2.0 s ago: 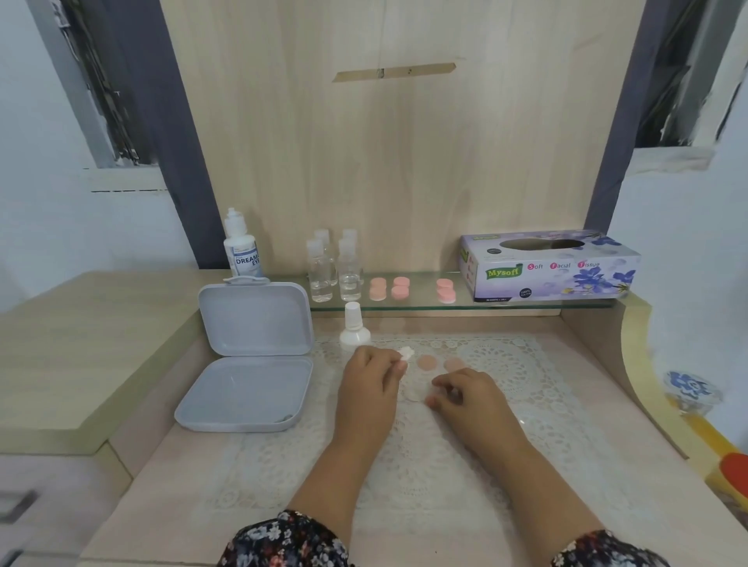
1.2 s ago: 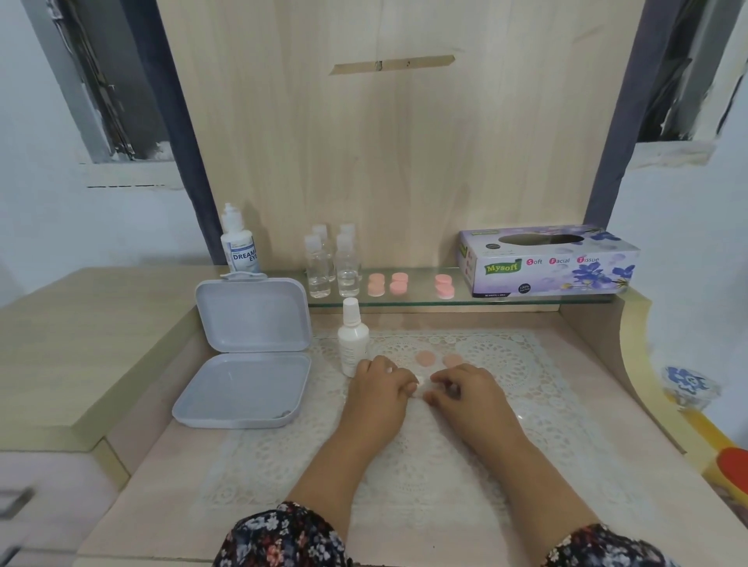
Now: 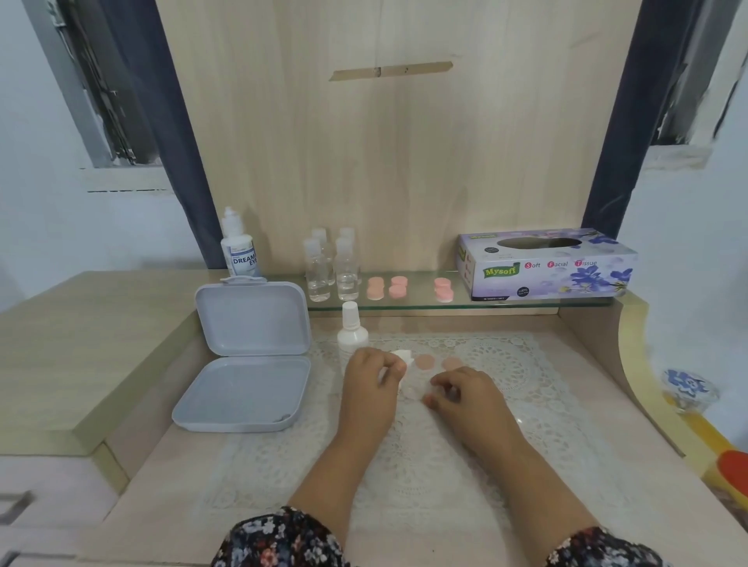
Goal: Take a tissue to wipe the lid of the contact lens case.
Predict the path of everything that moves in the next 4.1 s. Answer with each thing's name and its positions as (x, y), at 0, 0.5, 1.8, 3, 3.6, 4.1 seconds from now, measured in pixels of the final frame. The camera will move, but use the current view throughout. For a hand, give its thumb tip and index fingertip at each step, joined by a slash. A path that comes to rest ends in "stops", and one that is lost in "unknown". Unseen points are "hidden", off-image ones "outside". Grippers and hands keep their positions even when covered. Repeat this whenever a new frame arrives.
white tissue: (402, 358) (419, 370) (419, 377) hidden (437, 371) (446, 389)
clear contact lens case: (422, 389) hidden (429, 391) hidden (439, 390) hidden
left hand: (396, 365)/(405, 370) (400, 391)/(419, 363) (405, 410)/(420, 401) (423, 397)/(440, 378) (416, 386)/(429, 371) (426, 390)/(438, 373)
right hand: (425, 387)/(428, 374) (425, 388)/(428, 375) (424, 388)/(427, 381) (446, 398)/(452, 354) (431, 399)/(450, 360) (442, 398)/(451, 362)

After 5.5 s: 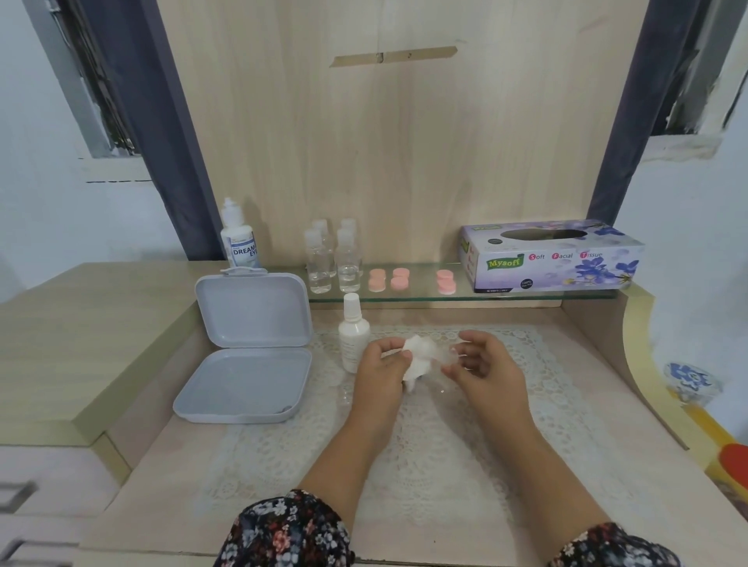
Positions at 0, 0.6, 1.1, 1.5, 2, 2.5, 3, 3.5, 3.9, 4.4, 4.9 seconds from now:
white tissue: (417, 359) (412, 358) (420, 361) (411, 360) (433, 356) (440, 359) (440, 358) (426, 348) (432, 349) (427, 352) (432, 342)
clear contact lens case: (442, 359) (439, 362) (436, 362) (432, 362) (420, 356) (420, 359) (414, 360) stops
left hand: (407, 353)/(408, 342) (398, 356)/(397, 342) (432, 371)/(426, 336) (420, 358)/(413, 338) (428, 362)/(427, 343) (431, 367)/(428, 347) (424, 364)/(422, 346) (423, 366)/(427, 346) (421, 366)/(421, 343) (425, 368)/(423, 345) (421, 364)/(416, 340)
right hand: (444, 368)/(456, 337) (444, 375)/(449, 339) (440, 374)/(444, 340) (446, 374)/(448, 358) (446, 366)/(440, 370) (451, 354)/(440, 358) (455, 355)/(444, 360) (436, 349)/(427, 352) (437, 349)/(441, 350) (441, 351)/(426, 357) (436, 347)/(432, 355)

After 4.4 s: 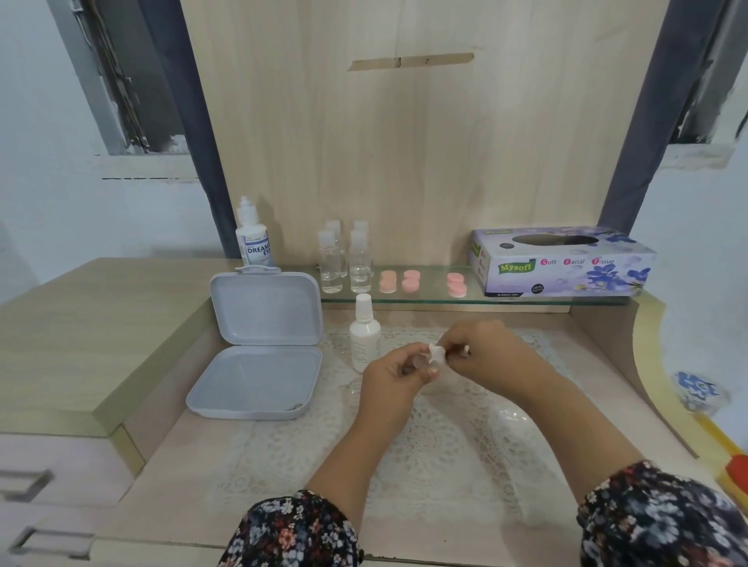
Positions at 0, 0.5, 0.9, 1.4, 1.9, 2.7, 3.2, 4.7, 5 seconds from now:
white tissue: (438, 353) (443, 344) (430, 349) (447, 371) (432, 388) (426, 372) (432, 346) (430, 353) (408, 376)
clear contact lens case: (424, 360) (421, 358) (419, 355) (426, 353) (433, 359) (451, 359) (454, 355) (448, 363) (448, 379)
left hand: (436, 370)/(434, 346) (431, 366)/(427, 342) (428, 361)/(423, 341) (430, 359)/(428, 341) (433, 367)/(430, 344) (431, 351)/(438, 342) (426, 334)/(430, 336) (427, 351)/(427, 370) (404, 349)/(408, 355)
right hand: (452, 353)/(437, 358) (447, 349)/(443, 357) (438, 356)/(438, 360) (449, 365)/(454, 369) (435, 374)/(446, 338) (448, 369)/(449, 346) (453, 363)/(459, 344) (446, 371)/(449, 349) (439, 378)/(440, 364)

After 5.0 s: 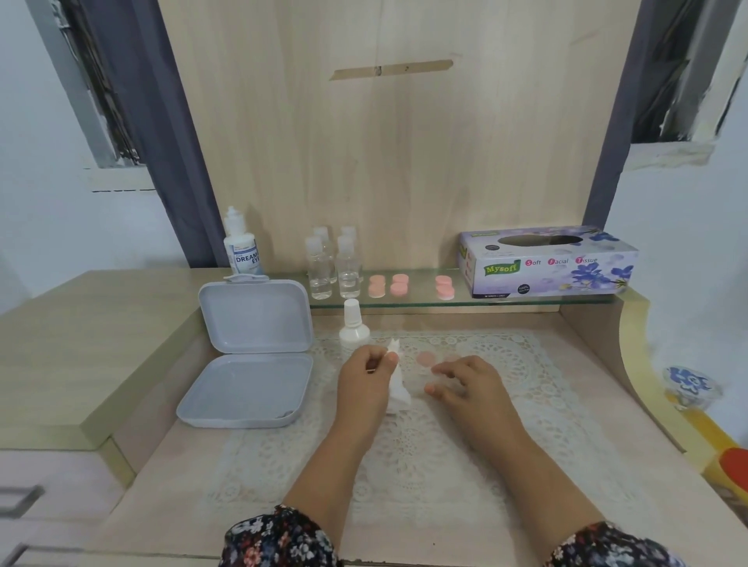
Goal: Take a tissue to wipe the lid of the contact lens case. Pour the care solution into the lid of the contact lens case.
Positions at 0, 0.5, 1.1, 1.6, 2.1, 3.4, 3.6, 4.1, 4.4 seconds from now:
white tissue: (396, 380) (394, 385) (382, 391) (325, 408) (175, 500) outside stops
left hand: (392, 353)/(396, 358) (387, 381)/(391, 366) (368, 390)/(381, 369) (311, 407)/(318, 392) (166, 495)/(157, 483) outside outside outside outside
right hand: (428, 381)/(429, 367) (432, 380)/(435, 360) (447, 368)/(442, 358) (355, 376)/(345, 372) (182, 469)/(173, 472) outside outside outside outside

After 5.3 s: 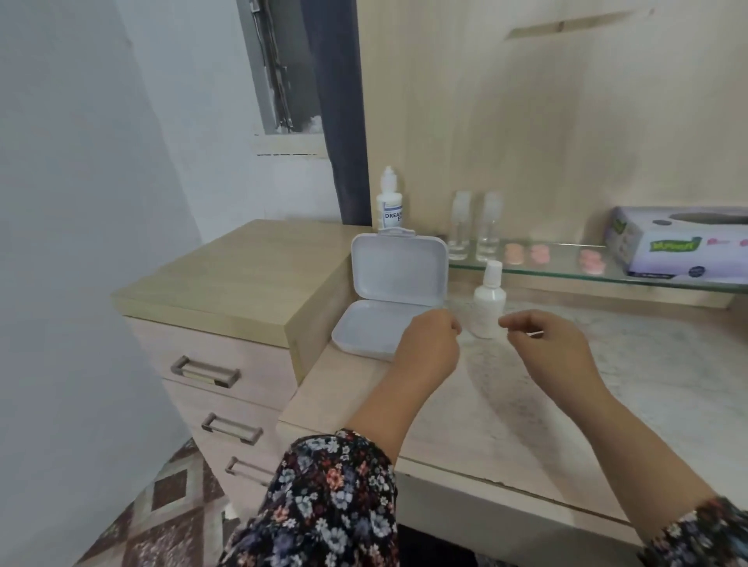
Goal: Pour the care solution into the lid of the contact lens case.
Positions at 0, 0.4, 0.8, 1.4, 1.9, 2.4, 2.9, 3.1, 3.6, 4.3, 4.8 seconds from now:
clear contact lens case: hidden hidden hidden hidden hidden hidden hidden hidden hidden (578, 355) (562, 332)
white care solution bottle: (489, 309) (489, 309) (489, 309) (505, 311) (510, 315) (511, 316) (511, 316) (509, 316) (502, 311) (508, 304) (501, 302)
white bottle cap: (493, 272) (493, 272) (493, 272) (532, 284) (552, 299) (552, 302) (557, 296) (561, 293) (555, 306) (547, 324) (547, 324)
left hand: (443, 329)/(458, 329) (476, 304)/(478, 292) (475, 299)/(475, 300) (519, 322)/(506, 290) (512, 326)/(515, 291) (511, 325)/(516, 293) (512, 326)/(514, 292) (510, 328)/(513, 293) (508, 325)/(504, 288) (531, 318)/(511, 285) (504, 296)/(504, 296)
right hand: (519, 331)/(498, 320) (569, 305)/(551, 296) (574, 315)/(559, 303) (555, 297)/(557, 294) (553, 303)/(556, 281) (557, 297)/(554, 296) (558, 299)/(562, 279) (564, 301)/(564, 275) (541, 328)/(535, 319) (567, 364)/(579, 346) (561, 340)/(569, 330)

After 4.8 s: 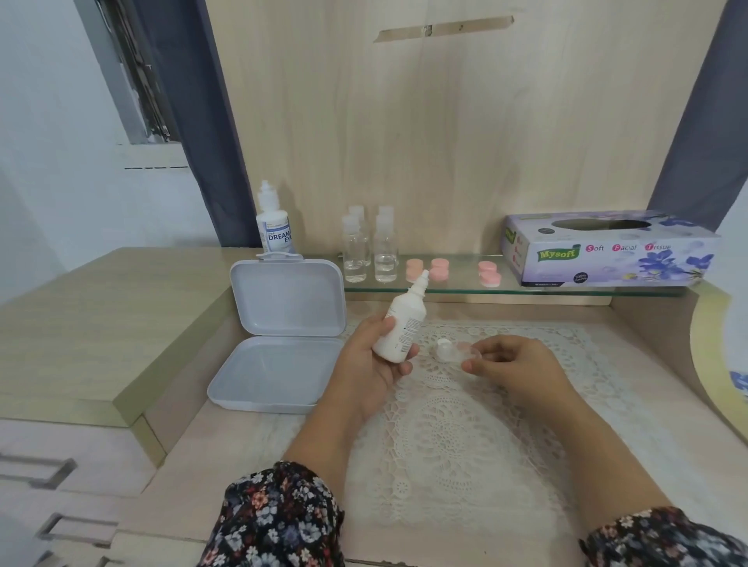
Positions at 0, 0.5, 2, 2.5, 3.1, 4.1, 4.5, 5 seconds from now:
clear contact lens case: (460, 354) (455, 352) (451, 337) stops
white care solution bottle: (401, 325) (392, 322) (380, 319) stops
left hand: (398, 323)/(401, 320) (391, 320)/(388, 319) (390, 314)/(385, 317) (392, 314)/(372, 313) (394, 313)/(373, 310) stops
right hand: (460, 364)/(467, 352) (458, 356)/(460, 344) (455, 343)/(456, 331) stops

